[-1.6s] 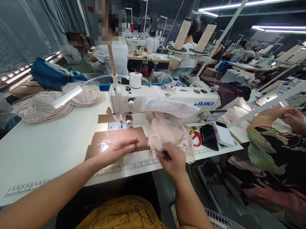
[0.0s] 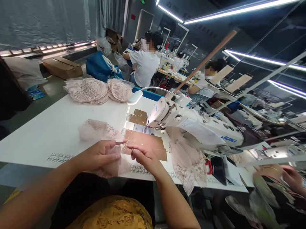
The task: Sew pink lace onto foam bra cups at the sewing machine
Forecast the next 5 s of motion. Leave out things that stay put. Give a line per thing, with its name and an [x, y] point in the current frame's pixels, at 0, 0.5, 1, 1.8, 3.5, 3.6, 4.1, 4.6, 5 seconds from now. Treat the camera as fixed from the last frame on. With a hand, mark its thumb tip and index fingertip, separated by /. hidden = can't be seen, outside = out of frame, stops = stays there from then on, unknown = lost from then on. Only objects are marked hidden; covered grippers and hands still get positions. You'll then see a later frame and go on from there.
dark metal thread snips: [157, 158] [122, 149] [156, 150] [167, 150] stops
pink foam bra cup with lace: [114, 164] [113, 167] [113, 170] [119, 145] hidden [123, 171] [135, 176] [137, 176] [141, 160]
pink foam bra cup with lace: [97, 132] [101, 133] [106, 131] [86, 132] [78, 131] stops
left hand: [121, 157]/[126, 148] [123, 159]/[128, 153] [121, 159]/[126, 156] [93, 138]/[97, 131] [140, 208]/[154, 182] [136, 203]/[149, 181] [121, 175]/[119, 183] [137, 169]/[143, 152] [141, 155]/[139, 160]
right hand: [133, 149]/[126, 148] [128, 148]/[125, 151] [155, 150]/[153, 147] [124, 166]/[120, 170] unknown

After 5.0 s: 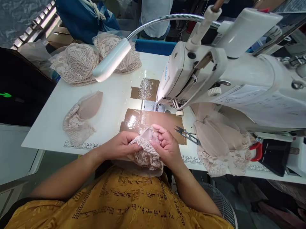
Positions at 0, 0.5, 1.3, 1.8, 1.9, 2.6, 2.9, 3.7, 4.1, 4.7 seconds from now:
pink foam bra cup with lace: [144, 153] [139, 150] [136, 139] [128, 153] [129, 154] [131, 153] [131, 153] [134, 155] [138, 153] [133, 116]
left hand: [143, 148]/[143, 151] [140, 132]/[134, 142] [137, 157]/[143, 139] [122, 159]/[129, 130] [128, 152]/[134, 138] [132, 146]/[135, 142] [132, 146]/[134, 145] [140, 144]/[137, 148] [145, 141]/[139, 144] [149, 119]/[147, 124]
right hand: [152, 140]/[151, 127] [151, 138]/[150, 145] [151, 133]/[149, 134] [133, 154]/[136, 152] [133, 154]/[133, 152] [137, 142]/[138, 145] [137, 142]/[139, 148] [139, 142]/[141, 145] [144, 138]/[147, 141] [169, 127]/[166, 127]

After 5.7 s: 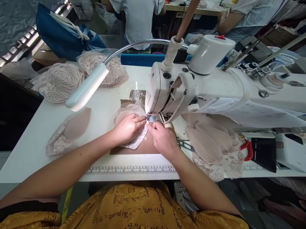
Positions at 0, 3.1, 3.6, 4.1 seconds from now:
pink foam bra cup with lace: [131, 126] [74, 132] stops
pink foam bra cup with lace: [68, 132] [130, 153] [133, 175] [136, 178]
left hand: [144, 126]/[147, 122] [107, 162]/[117, 159] [110, 175]/[119, 142] [118, 203]/[126, 206]
right hand: [154, 131]/[146, 125] [151, 156]/[154, 156] unknown

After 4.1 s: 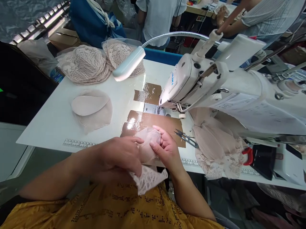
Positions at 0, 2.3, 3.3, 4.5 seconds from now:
pink foam bra cup with lace: [149, 156] [135, 153] [135, 158] [138, 158]
left hand: [136, 169]/[143, 172] [125, 152]/[126, 148] [137, 159]/[132, 159] [146, 138]/[141, 143]
right hand: [151, 142]/[151, 128] [153, 148]/[155, 147] [145, 149]/[146, 153] [149, 140]/[152, 141]

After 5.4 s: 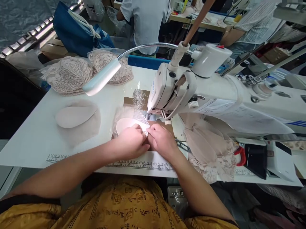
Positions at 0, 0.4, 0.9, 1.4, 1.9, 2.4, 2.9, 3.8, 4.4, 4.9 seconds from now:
pink foam bra cup with lace: [131, 126] [130, 126] [131, 118] [130, 115] [128, 145] [127, 146] [128, 144] [133, 142] [131, 134] [130, 133]
left hand: [148, 144]/[142, 145] [145, 127]/[147, 125] [144, 123]/[149, 120] [143, 120]/[147, 114] [131, 148]/[142, 149] [137, 130]/[133, 127] [127, 110]/[128, 109] [142, 130]/[147, 121] [139, 125]/[148, 120] [138, 126]/[147, 122]
right hand: [151, 134]/[146, 133] [155, 131]/[146, 125] [155, 129]/[147, 120] [156, 130]/[147, 122] [156, 132]/[146, 130] [149, 134]/[143, 134] [152, 134]/[143, 134] [155, 130]/[148, 127] [154, 130]/[146, 125] [153, 132]/[144, 127]

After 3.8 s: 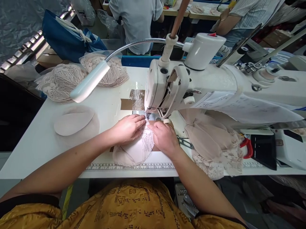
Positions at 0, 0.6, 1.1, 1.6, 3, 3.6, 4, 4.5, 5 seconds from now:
pink foam bra cup with lace: [134, 144] [131, 136] [130, 135] [129, 137] [129, 137] [129, 137] [130, 135] [128, 133] [125, 132]
left hand: [142, 131]/[146, 121] [138, 126]/[147, 119] [138, 127]/[146, 123] [140, 125]/[141, 120] [140, 111]/[140, 111] [144, 128]/[147, 122] [145, 126]/[148, 120] [135, 139]/[144, 133] [139, 135]/[135, 137]
right hand: [155, 130]/[148, 128] [154, 130]/[146, 125] [153, 132]/[144, 128] [151, 134]/[142, 133] [151, 133]/[143, 133] [152, 131]/[146, 130] [154, 129]/[147, 128] [158, 130]/[150, 127] [157, 142]/[149, 139]

